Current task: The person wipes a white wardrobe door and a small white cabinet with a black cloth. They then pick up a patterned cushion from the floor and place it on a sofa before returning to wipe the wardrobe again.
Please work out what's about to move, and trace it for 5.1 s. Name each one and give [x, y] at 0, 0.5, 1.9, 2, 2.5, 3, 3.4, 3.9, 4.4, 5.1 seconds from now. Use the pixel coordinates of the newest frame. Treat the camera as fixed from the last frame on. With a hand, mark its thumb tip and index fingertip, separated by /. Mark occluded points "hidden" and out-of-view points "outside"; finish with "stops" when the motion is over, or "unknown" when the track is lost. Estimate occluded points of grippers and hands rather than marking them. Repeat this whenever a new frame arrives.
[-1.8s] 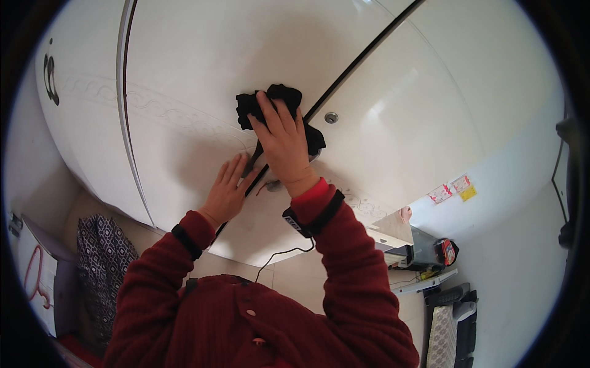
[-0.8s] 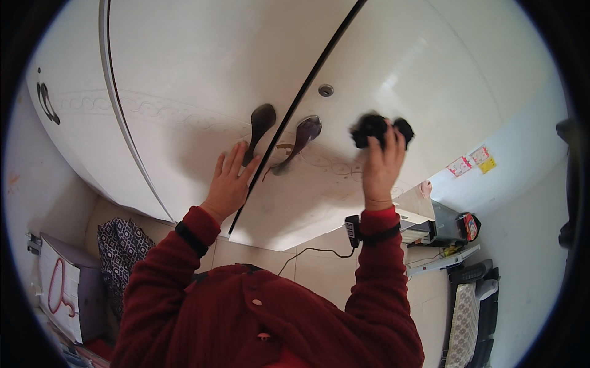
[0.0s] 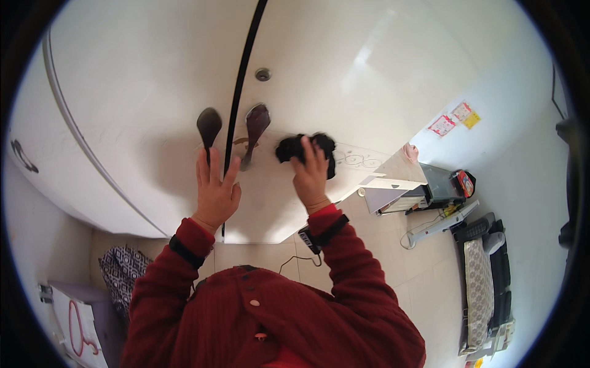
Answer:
black cloth: [307, 150] [415, 96] outside outside outside [190, 8] outside [147, 91] outside [120, 119]
left hand: [232, 183]/[238, 158] [238, 176]/[254, 157] [232, 184]/[248, 164] [224, 186]/[238, 165] [177, 180]/[173, 150] [156, 197]/[149, 166] [113, 169]/[98, 138] [107, 166]/[91, 134] [84, 149]/[70, 124] [120, 160]/[115, 131]
right hand: [296, 163]/[291, 158] [405, 112]/[414, 95] outside outside [254, 19]/outside [197, 35]/[175, 25] [182, 5]/outside [147, 110]/[139, 98] outside [119, 144]/[109, 129]

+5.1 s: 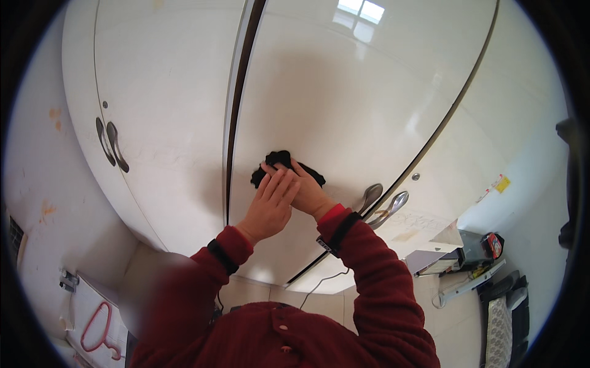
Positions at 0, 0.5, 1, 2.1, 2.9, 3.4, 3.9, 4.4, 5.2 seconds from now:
black cloth: [282, 167] [360, 16] [338, 12] [180, 143] [202, 37] [98, 51] [147, 114] [165, 73] [101, 12]
left hand: [285, 204]/[296, 180] [171, 130]/[171, 97] [358, 59]/[357, 13] [191, 153]/[179, 130] [214, 63]/[210, 28] [107, 47]/[102, 47] [161, 119]/[143, 100] [181, 94]/[172, 61] [112, 9]/[105, 6]
right hand: [277, 188]/[267, 172] [359, 39]/[345, 17] [357, 11]/outside [406, 69]/[399, 41] [335, 91]/[340, 62] [335, 89]/[343, 61] [336, 89]/[342, 60] [336, 91]/[341, 62] [339, 94]/[348, 67]

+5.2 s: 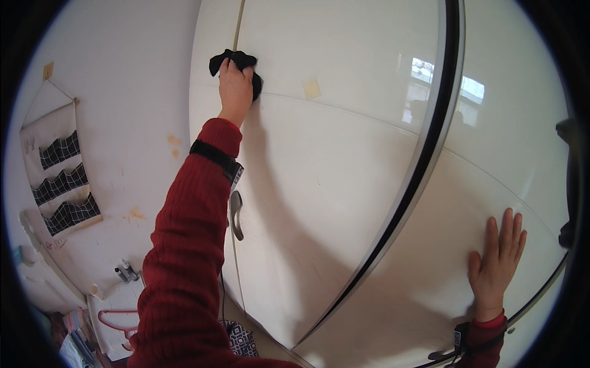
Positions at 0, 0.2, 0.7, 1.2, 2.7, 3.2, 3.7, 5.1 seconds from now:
black cloth: [236, 67] [237, 68] [263, 151] [251, 71] [210, 199] [197, 141] [210, 172] [246, 182]
left hand: [249, 68]/[240, 60] [245, 68]/[241, 61] [271, 164]/[266, 132] [263, 78]/[256, 57] [211, 192]/[211, 196] [199, 140]/[201, 137] [207, 164]/[208, 171] [250, 182]/[247, 167]

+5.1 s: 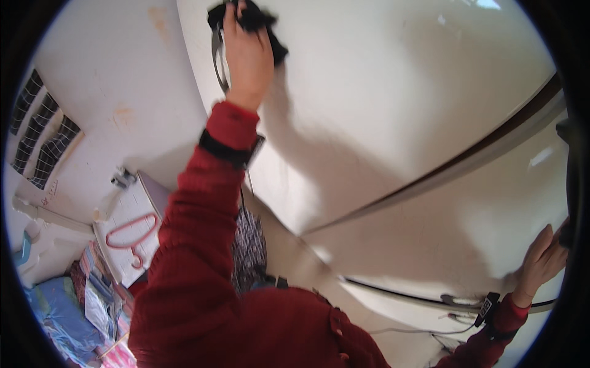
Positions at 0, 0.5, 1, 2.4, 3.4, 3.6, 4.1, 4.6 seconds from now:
black cloth: [251, 24] [260, 142] [231, 331] [261, 310] [263, 307] [261, 308] [232, 307] [249, 328]
dark patterned cushion bag: [249, 250] [249, 250] [249, 250] [222, 276] [230, 278] [226, 282] [211, 292] [212, 290]
left hand: [258, 23]/[253, 3] [251, 108]/[250, 96] [223, 322]/[230, 320] [254, 309]/[254, 308] [256, 306]/[256, 303] [256, 304]/[255, 299] [222, 310]/[223, 293] [240, 328]/[239, 317]

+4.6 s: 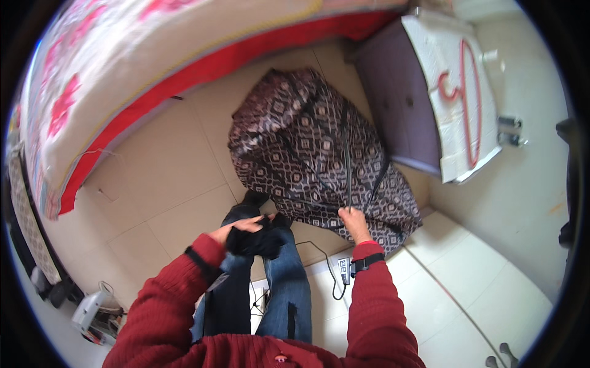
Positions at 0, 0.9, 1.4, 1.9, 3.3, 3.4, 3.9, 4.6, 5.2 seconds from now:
black cloth: [255, 240] [127, 358] [120, 361] [105, 361] [45, 292] [44, 290] hidden hidden hidden
dark patterned cushion bag: [313, 155] [192, 204] [88, 249] [74, 265] [37, 255] [37, 255] [25, 256] hidden hidden
left hand: [260, 228]/[273, 216] [125, 355]/[119, 349] [118, 360]/[113, 356] [102, 359]/[100, 355] [44, 291]/[43, 287] [43, 288]/[42, 285] unknown
right hand: [338, 210]/[342, 216] [261, 248]/[262, 243] [109, 276]/[109, 274] [81, 271]/[81, 268] [35, 260]/[35, 258] [35, 260]/[35, 258] unknown

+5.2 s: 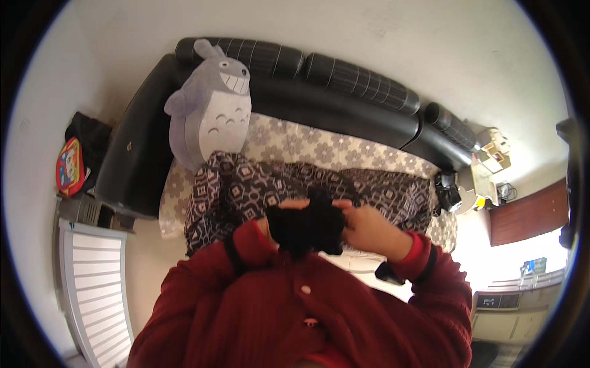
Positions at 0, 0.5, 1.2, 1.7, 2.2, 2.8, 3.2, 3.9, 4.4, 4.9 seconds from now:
black cloth: [307, 226] [330, 211] [325, 206] [325, 183] [250, 192] [237, 167] [239, 161] [252, 181] [236, 294] outside
dark patterned cushion bag: [304, 191] [319, 175] [299, 181] [304, 148] [326, 175] [335, 183] [335, 183] [341, 167] [318, 182] hidden
left hand: [318, 205]/[347, 204] [345, 198]/[361, 190] [328, 184]/[356, 185] [331, 162]/[357, 151] [267, 196]/[275, 184] [239, 154]/[241, 151] [245, 149]/[242, 151] [252, 170]/[248, 164] [218, 290]/[226, 275] outside
right hand: [339, 227]/[346, 228] [358, 211]/[359, 209] [344, 203]/[342, 203] [349, 172]/[355, 174] [342, 186]/[345, 178] [401, 233]/[418, 230] [411, 219]/[411, 228] [427, 162]/[427, 161] [340, 195]/[336, 187] outside

